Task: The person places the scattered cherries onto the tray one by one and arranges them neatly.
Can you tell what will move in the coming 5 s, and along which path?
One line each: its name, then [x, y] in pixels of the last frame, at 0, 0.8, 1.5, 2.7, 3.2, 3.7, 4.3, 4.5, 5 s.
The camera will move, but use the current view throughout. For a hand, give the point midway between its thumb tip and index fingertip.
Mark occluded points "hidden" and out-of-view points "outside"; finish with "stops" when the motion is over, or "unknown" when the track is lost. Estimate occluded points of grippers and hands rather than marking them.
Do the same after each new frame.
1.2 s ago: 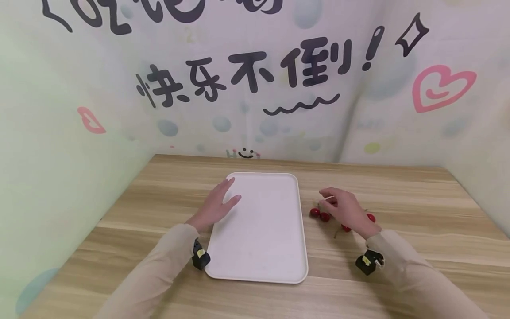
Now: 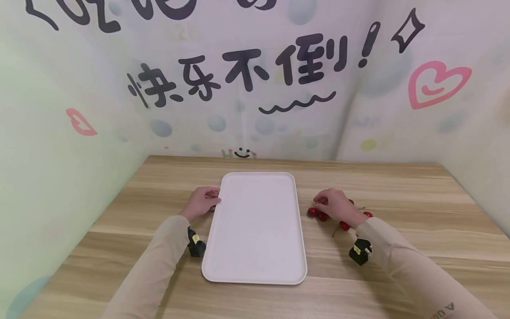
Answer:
red cherry with stem: [312, 212] [312, 212] [311, 213] [273, 198] [244, 200] [234, 201] stops
right hand: [314, 203] [310, 202] [307, 201] [269, 184] [241, 186] [231, 189] stops

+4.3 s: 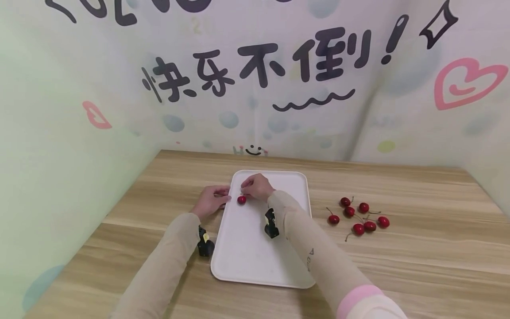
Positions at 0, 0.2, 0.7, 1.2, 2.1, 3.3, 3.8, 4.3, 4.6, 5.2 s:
right hand: [241, 190] [241, 190] [241, 191] [244, 186] [300, 194] [324, 212] stops

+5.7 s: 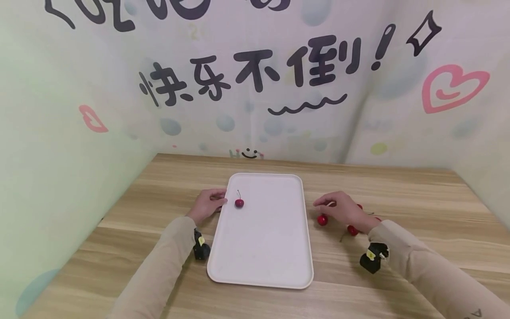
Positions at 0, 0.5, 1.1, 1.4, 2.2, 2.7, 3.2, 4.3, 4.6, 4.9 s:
red cherry with stem: [323, 220] [313, 208] [278, 203] [266, 200] [253, 201] stops
right hand: [315, 207] [306, 196] [272, 190] [260, 187] [251, 190] [252, 193] [252, 194] [256, 189] [262, 185] [281, 184]

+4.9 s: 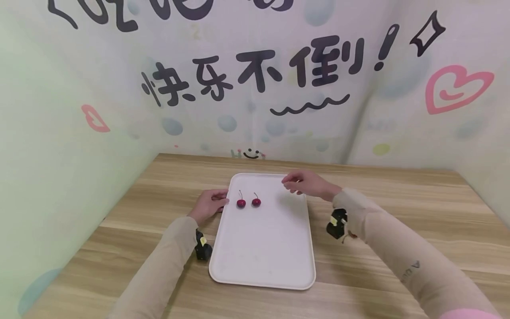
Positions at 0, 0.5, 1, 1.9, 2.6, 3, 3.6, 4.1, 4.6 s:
right hand: [283, 184] [322, 186] [352, 194] [362, 207] [360, 213] [360, 214] [361, 210] [364, 202] [361, 199]

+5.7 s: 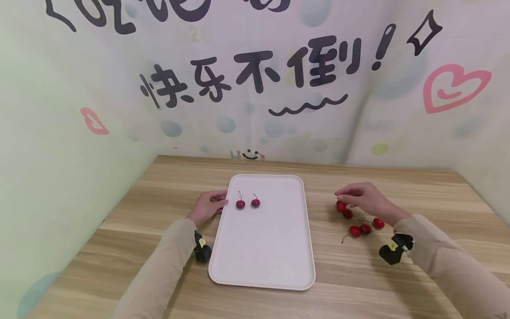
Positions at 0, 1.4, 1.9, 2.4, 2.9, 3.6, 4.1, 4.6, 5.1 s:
red cherry with stem: [341, 206] [285, 203] [273, 198] [269, 202] stops
right hand: [336, 196] [280, 193] [270, 189] [268, 193] [268, 196] [268, 196] [268, 196] [274, 190] [300, 188]

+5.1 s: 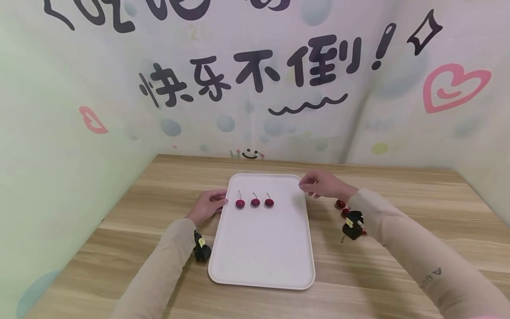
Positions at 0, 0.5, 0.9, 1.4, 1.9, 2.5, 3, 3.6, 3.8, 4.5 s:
red cherry with stem: [346, 213] [346, 213] [350, 213] [347, 220] [347, 216] [341, 215] [339, 215] [335, 216] [333, 216] [332, 210]
right hand: [300, 187] [329, 197] [343, 204] [347, 210] [347, 217] [343, 216] [342, 214] [334, 210] [329, 210] [326, 201]

